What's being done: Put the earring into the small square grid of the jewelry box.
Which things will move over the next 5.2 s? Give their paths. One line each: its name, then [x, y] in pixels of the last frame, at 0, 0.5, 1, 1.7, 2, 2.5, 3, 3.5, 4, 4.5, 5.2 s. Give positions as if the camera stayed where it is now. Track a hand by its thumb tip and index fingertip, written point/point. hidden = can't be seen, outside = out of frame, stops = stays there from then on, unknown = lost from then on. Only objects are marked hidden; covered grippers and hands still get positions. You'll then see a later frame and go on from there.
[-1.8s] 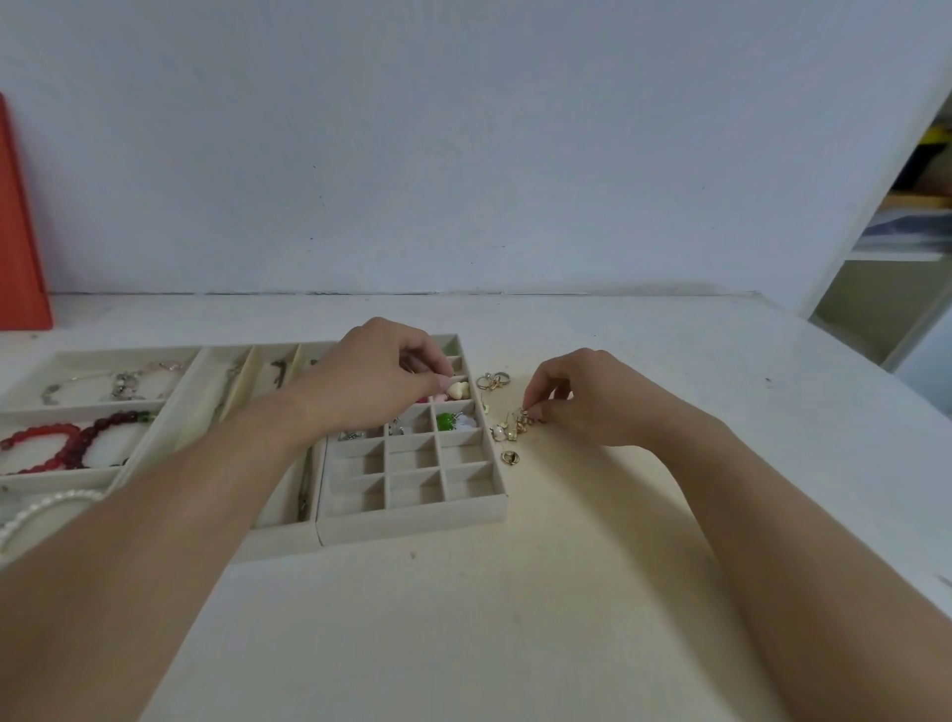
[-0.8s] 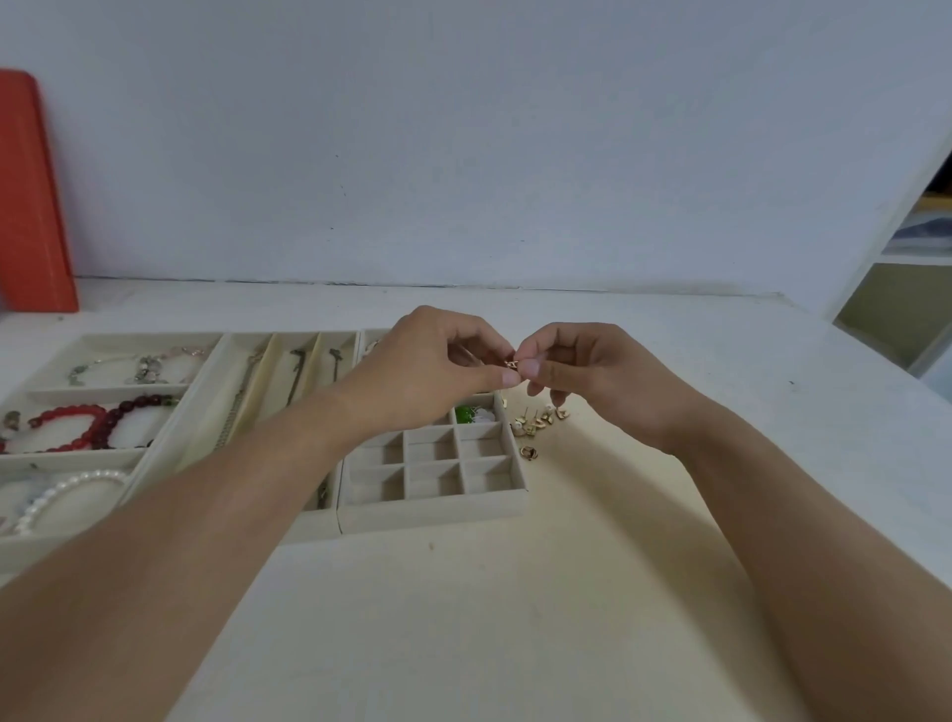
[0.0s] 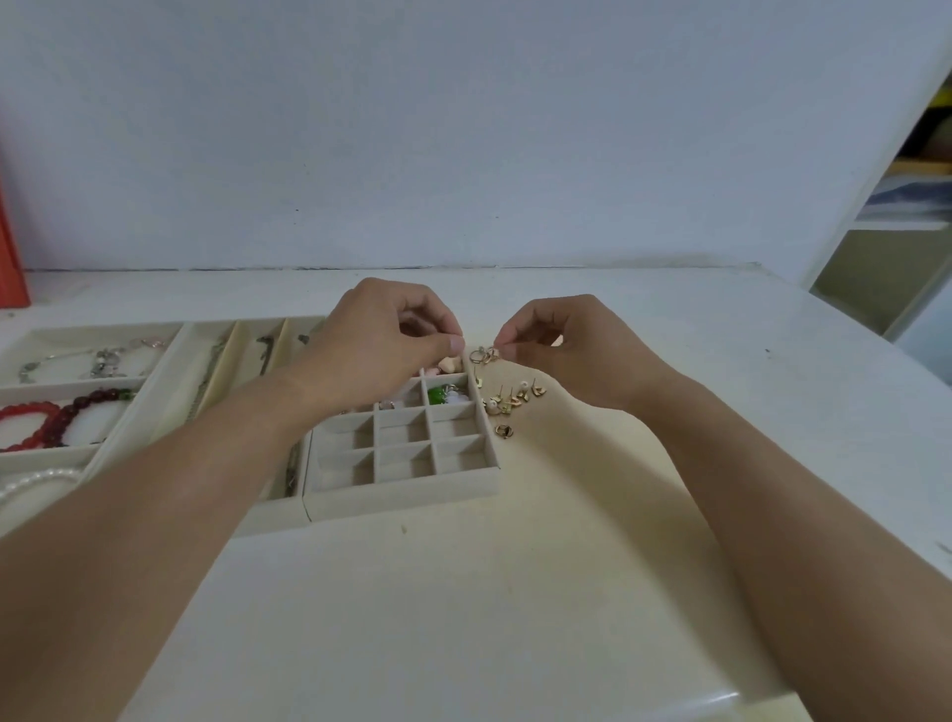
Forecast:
small gold and pearl earring: hidden hidden hidden [450, 356] [449, 332] [448, 335] [447, 339] [448, 336] [454, 343] hidden hidden
left hand: [462, 345]/[459, 341] [432, 374]/[438, 368] [426, 369]/[431, 360] [431, 360]/[435, 344] [450, 342]/[451, 330] [426, 330]/[448, 331] [448, 344]/[449, 339] [447, 349]/[450, 333] [455, 345]/[458, 339] [456, 338]/[460, 332] [453, 325]/[455, 327]
right hand: [505, 350]/[504, 350] [474, 367]/[466, 370] [451, 369]/[459, 371] [457, 343]/[458, 353] [457, 325]/[460, 337] [525, 320]/[524, 328] [525, 394]/[515, 384] [506, 393]/[505, 385] [541, 364]/[529, 364] [528, 389]/[530, 385] [496, 408]/[491, 393]

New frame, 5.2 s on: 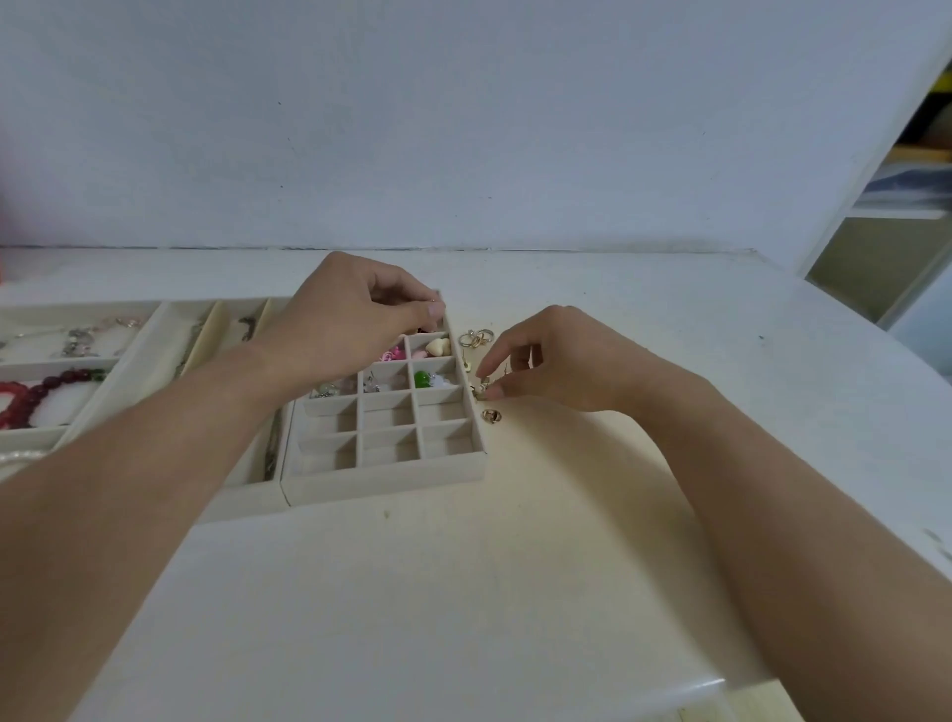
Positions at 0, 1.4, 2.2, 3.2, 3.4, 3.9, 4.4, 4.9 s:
small gold and pearl earring: [480, 390] hidden hidden [299, 334] [298, 319] [303, 348] [314, 352] [318, 411]
left hand: [440, 306]/[442, 308] [434, 317]/[440, 310] [385, 303]/[407, 302] [285, 362]/[292, 345] [300, 358]/[303, 329] [304, 360]/[312, 340] [303, 360]/[305, 357] [277, 323]/[267, 321]
right hand: [484, 393]/[479, 377] [483, 375]/[485, 374] [490, 342]/[505, 365] [320, 330]/[324, 336] [310, 324]/[315, 330] [304, 348]/[320, 359] [309, 369]/[318, 334] [328, 412]/[324, 409]

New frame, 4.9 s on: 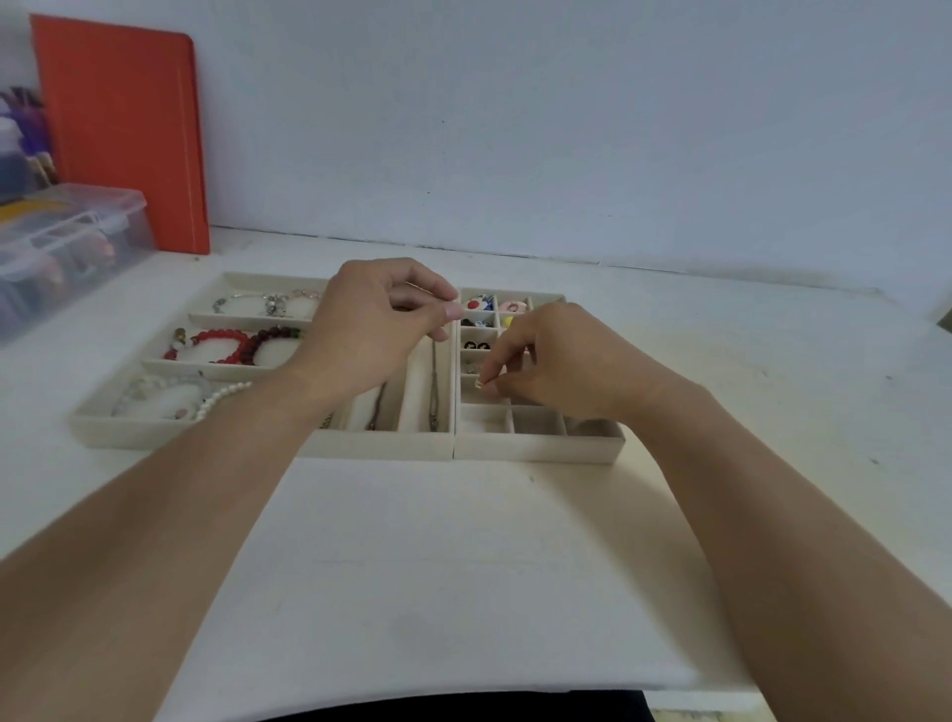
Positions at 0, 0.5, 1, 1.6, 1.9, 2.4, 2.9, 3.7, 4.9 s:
small gold and pearl earring: hidden hidden hidden [503, 303] [508, 306] [513, 298] [509, 306] [509, 319] [486, 398]
left hand: [460, 306]/[451, 303] [493, 259]/[480, 257] [493, 251]/[477, 255] [501, 297]/[494, 296] [498, 301]/[500, 296] [506, 308]/[504, 303] [499, 310]/[497, 316] [505, 329]/[500, 333] [487, 321]/[483, 325]
right hand: [485, 386]/[483, 383] [473, 391]/[467, 394] [480, 386]/[481, 396] [505, 319]/[516, 308] [508, 321]/[511, 303] [522, 302]/[515, 301] [526, 308]/[517, 307] [510, 327]/[515, 329] [516, 344]/[507, 353]

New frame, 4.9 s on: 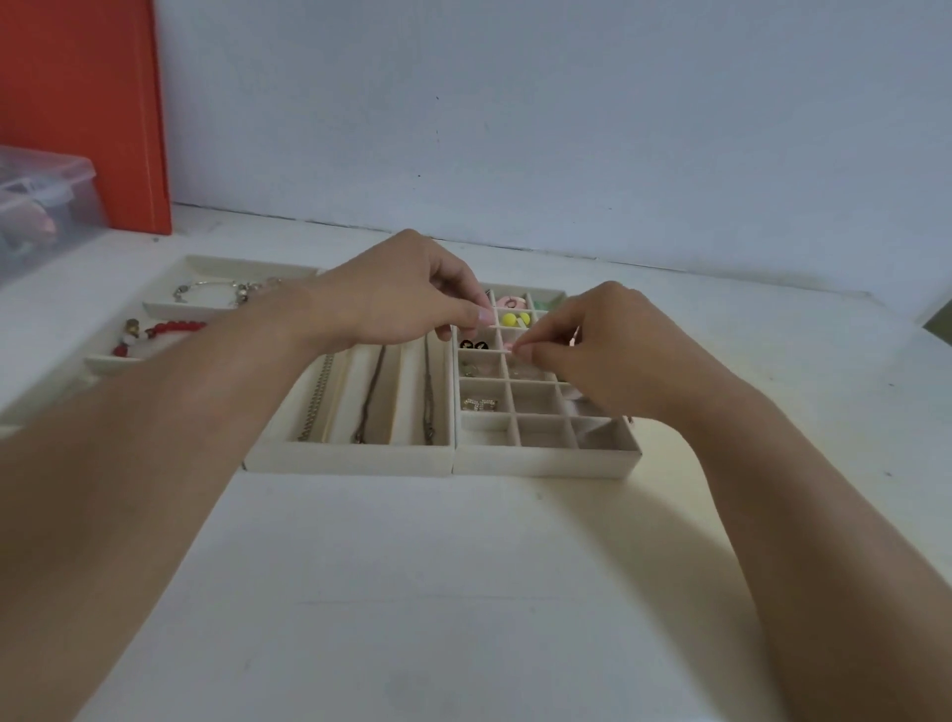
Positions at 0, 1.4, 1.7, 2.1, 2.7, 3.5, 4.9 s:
gold hoop earring: hidden hidden [594, 344] [601, 352] [602, 306] [574, 312] [561, 315]
gold hoop earring: hidden hidden hidden hidden [626, 351] [611, 349] [535, 405]
left hand: [490, 318]/[486, 323] [588, 290]/[585, 285] [587, 291]/[583, 285] [589, 302]/[587, 293] [610, 326]/[606, 315] [570, 313]/[563, 313] [561, 313]/[550, 316]
right hand: [522, 344]/[513, 355] [586, 343]/[585, 333] [589, 347]/[595, 341] [601, 354]/[602, 350] [611, 311]/[613, 317] [609, 347]/[609, 343] [563, 351]/[553, 350]

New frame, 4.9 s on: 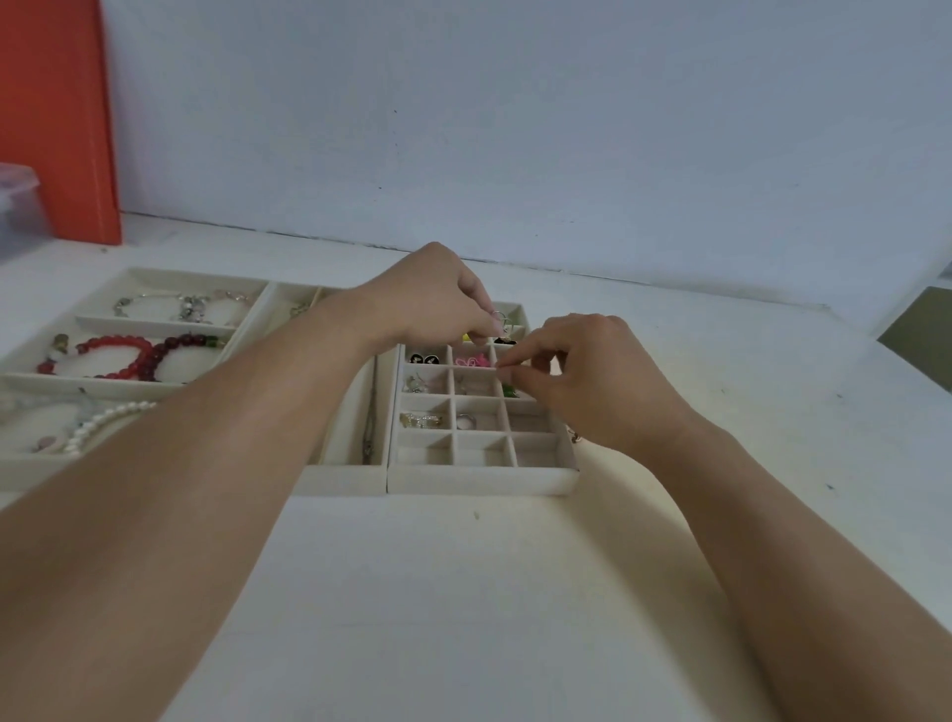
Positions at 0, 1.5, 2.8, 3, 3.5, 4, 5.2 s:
gold hoop earring: [507, 330] hidden [509, 341] [509, 343] [509, 349] [490, 363] [483, 421]
left hand: [506, 328]/[496, 331] [496, 318]/[487, 328] [504, 335]/[493, 339] [510, 349]/[503, 359] [513, 347]/[497, 364] [482, 355]/[477, 376] [488, 323]/[494, 336]
right hand: [506, 367]/[496, 366] [487, 404]/[463, 392] [521, 344]/[519, 346] [501, 355]/[502, 334] [498, 357]/[496, 345] [493, 370]/[489, 369] [506, 360]/[507, 373]

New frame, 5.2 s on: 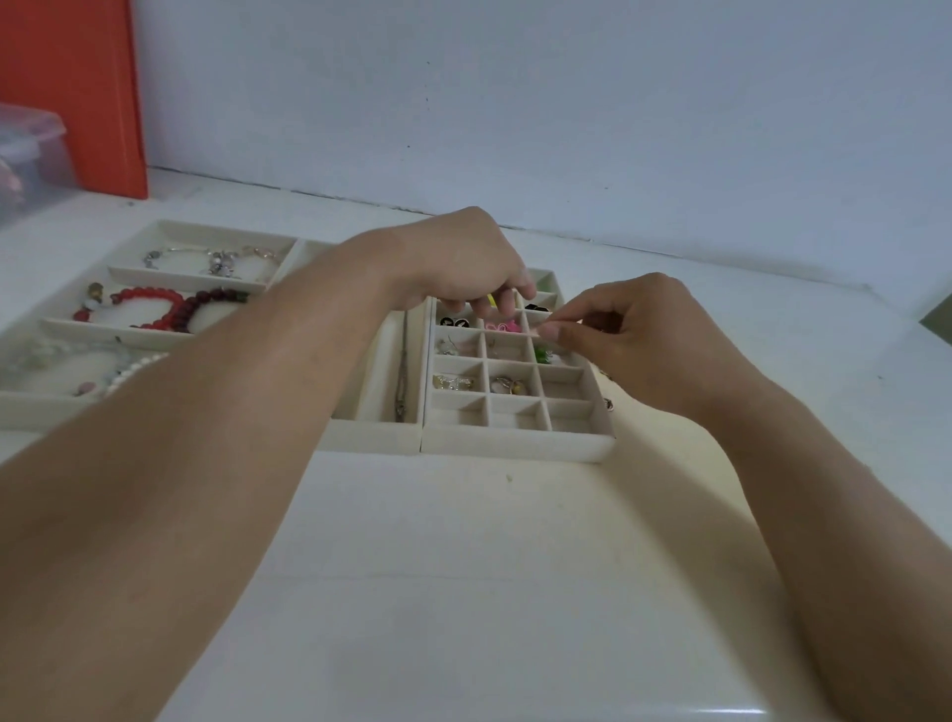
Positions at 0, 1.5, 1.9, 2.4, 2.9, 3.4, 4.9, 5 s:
left hand: [524, 286]/[529, 300] [615, 314]/[612, 299] [608, 299]/[595, 295] [587, 299]/[587, 300] [591, 291]/[591, 292] [588, 292]/[588, 293] [575, 291]/[575, 289] [572, 289]/[575, 286]
right hand: [544, 323]/[544, 337] [615, 305]/[609, 317] [623, 290]/[614, 297] [635, 342]/[611, 348] [632, 349]/[616, 356] [642, 345]/[614, 350] [624, 339]/[617, 332] [619, 338]/[610, 334]

